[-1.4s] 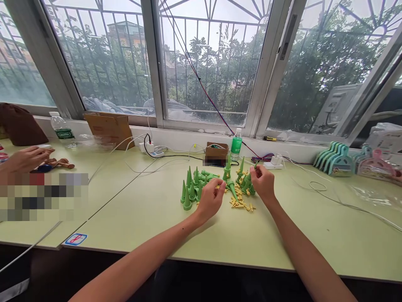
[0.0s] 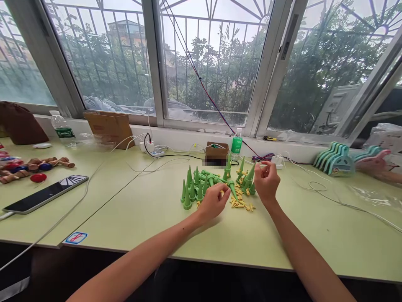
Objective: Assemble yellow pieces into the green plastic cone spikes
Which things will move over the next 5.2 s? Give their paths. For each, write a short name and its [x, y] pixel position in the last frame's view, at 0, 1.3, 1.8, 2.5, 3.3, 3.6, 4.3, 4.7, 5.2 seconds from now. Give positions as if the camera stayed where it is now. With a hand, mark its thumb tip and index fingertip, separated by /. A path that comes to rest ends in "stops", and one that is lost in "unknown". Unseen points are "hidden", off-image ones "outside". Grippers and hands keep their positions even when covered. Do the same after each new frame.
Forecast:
green plastic cone spike: [187, 199] [187, 199] [187, 199] [187, 199] [188, 200] [186, 199] [218, 194] [219, 193] [222, 192]
left hand: [231, 191]/[229, 197] [239, 214]/[231, 220] [219, 174]/[217, 179] [192, 184]/[188, 189] [193, 189]/[187, 194] [197, 189]/[188, 194] [227, 182]/[221, 187] [225, 184]/[222, 188] [227, 187]/[229, 186]
right hand: [257, 165]/[260, 164] [221, 186]/[219, 184] [222, 186]/[219, 188] [221, 187]/[218, 187] [221, 188]/[219, 188] [221, 187]/[219, 188] [229, 179]/[226, 177] [231, 183]/[226, 178] [227, 183]/[225, 178]

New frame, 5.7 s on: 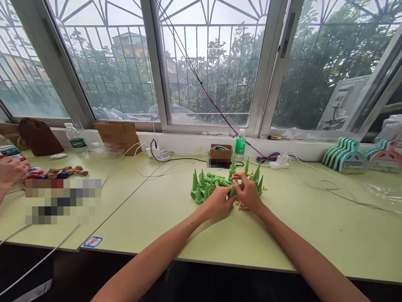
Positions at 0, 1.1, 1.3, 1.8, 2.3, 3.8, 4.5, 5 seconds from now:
green plastic cone spike: [231, 192] [225, 188] [226, 190] [234, 196] [234, 200] [222, 185] [237, 206] [235, 200]
left hand: [236, 198]/[230, 202] [232, 181]/[232, 191] [236, 185]/[232, 196] [239, 202]/[240, 204] [239, 208]/[239, 206] [238, 184]/[234, 191] [243, 221]/[241, 215] [236, 210]/[237, 211]
right hand: [234, 181]/[233, 177] [239, 180]/[237, 180] [238, 180]/[239, 187] [239, 179]/[243, 190] [240, 178]/[242, 189] [237, 179]/[236, 184] stops

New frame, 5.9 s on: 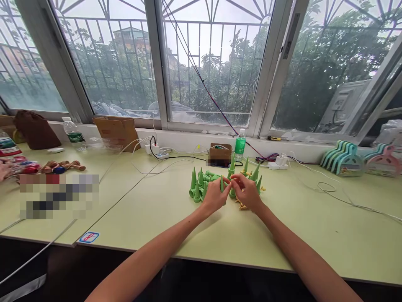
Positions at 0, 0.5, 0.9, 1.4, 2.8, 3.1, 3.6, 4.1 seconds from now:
green plastic cone spike: [222, 184] [218, 180] [220, 183] [230, 194] [232, 193] stops
left hand: [232, 184]/[231, 186] [227, 175]/[228, 186] [230, 177]/[232, 188] [231, 179]/[235, 192] [231, 179]/[231, 190] [230, 178]/[230, 190] stops

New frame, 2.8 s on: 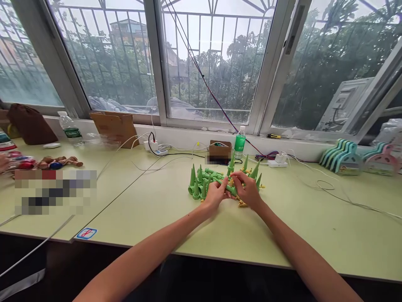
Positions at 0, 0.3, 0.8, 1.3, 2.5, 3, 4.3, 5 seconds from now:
green plastic cone spike: [231, 190] [231, 190] [231, 189] [231, 189] [230, 188] [230, 188] [223, 182] [221, 179]

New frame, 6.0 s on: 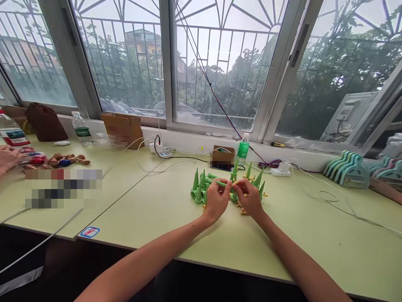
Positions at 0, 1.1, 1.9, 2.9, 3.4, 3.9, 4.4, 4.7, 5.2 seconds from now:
green plastic cone spike: [223, 185] [225, 186] [226, 187] [231, 184] [233, 187] [236, 189] [237, 191] [239, 193] [238, 196]
right hand: [234, 185]/[237, 188] [233, 186]/[240, 195] [233, 186]/[240, 196] [240, 182]/[240, 187] [239, 183]/[238, 188] [239, 183]/[240, 193] stops

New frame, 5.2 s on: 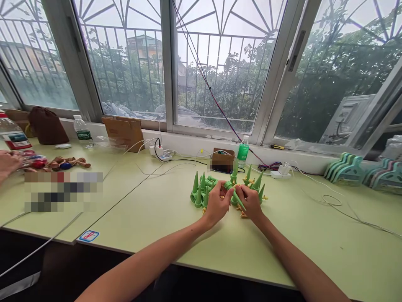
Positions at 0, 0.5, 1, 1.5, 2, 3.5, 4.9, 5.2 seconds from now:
green plastic cone spike: [238, 199] [229, 187] [230, 189] [230, 190] [231, 189] [234, 189] [230, 181] [231, 181]
left hand: [235, 190]/[231, 188] [234, 190]/[230, 187] [233, 192]/[232, 192] [232, 193]/[233, 193] [232, 193]/[234, 191] [230, 184]/[233, 199] [236, 190]/[234, 194] [236, 190]/[235, 192]

